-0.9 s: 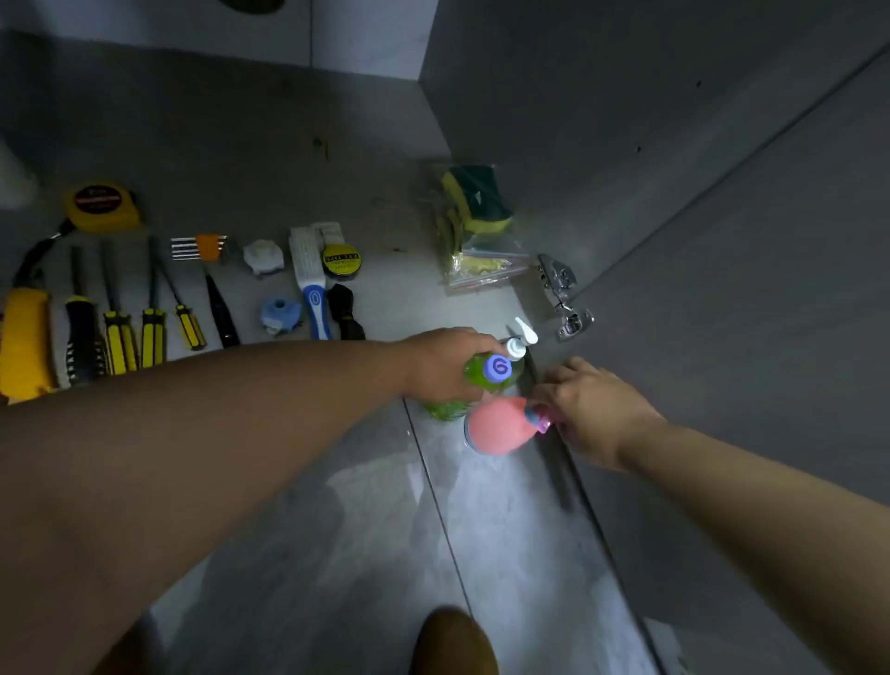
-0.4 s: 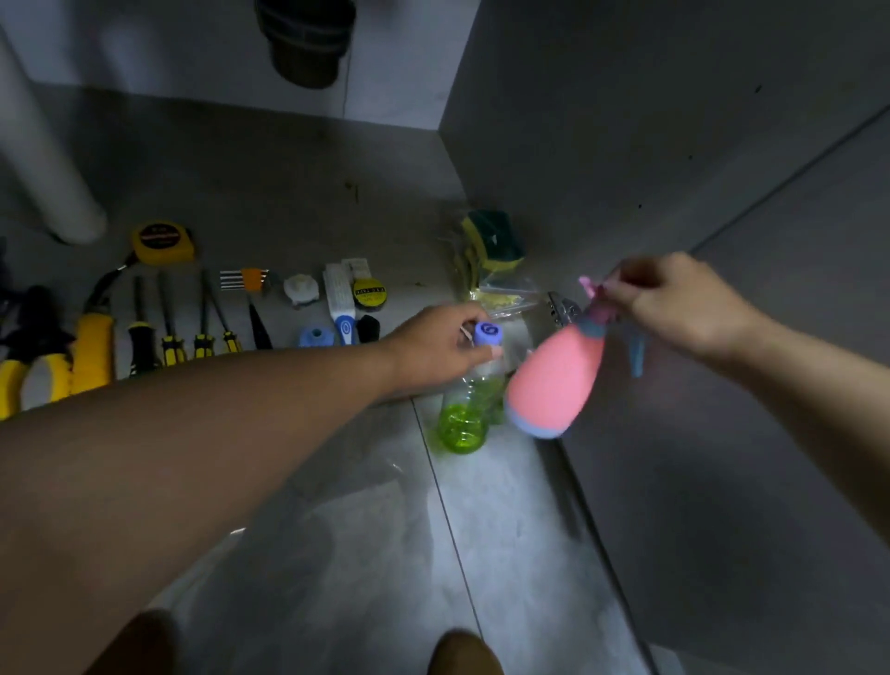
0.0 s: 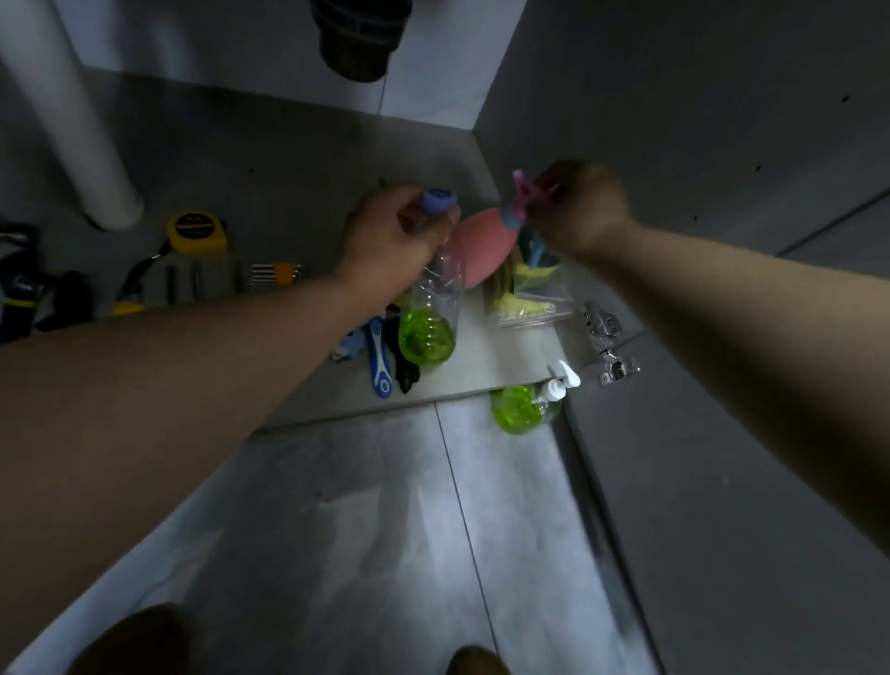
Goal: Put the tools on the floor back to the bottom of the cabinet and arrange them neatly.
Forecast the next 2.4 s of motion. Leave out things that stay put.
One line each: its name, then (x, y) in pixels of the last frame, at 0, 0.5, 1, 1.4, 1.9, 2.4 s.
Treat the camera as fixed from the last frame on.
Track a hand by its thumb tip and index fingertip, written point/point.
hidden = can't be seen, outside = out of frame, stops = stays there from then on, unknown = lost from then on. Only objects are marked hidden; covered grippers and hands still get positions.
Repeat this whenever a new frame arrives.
pink spray bottle: (485, 242) (485, 220) stops
clear bottle of green liquid with purple cap: (431, 299) (469, 309) (479, 322) (481, 325) (479, 329) (483, 332)
green soap bottle with white pump: (527, 404) (527, 404) (527, 406) (556, 385) (538, 331) (552, 341)
left hand: (456, 210)/(451, 208) (504, 265)/(502, 241) (522, 286)/(514, 259) (520, 291)/(518, 263) (523, 288)/(513, 262) (524, 288)/(514, 236)
right hand: (517, 185)/(531, 196) (539, 235)/(544, 214) (561, 386)/(569, 380) (604, 298)/(618, 311) (579, 283)/(584, 276) (618, 316)/(608, 279)

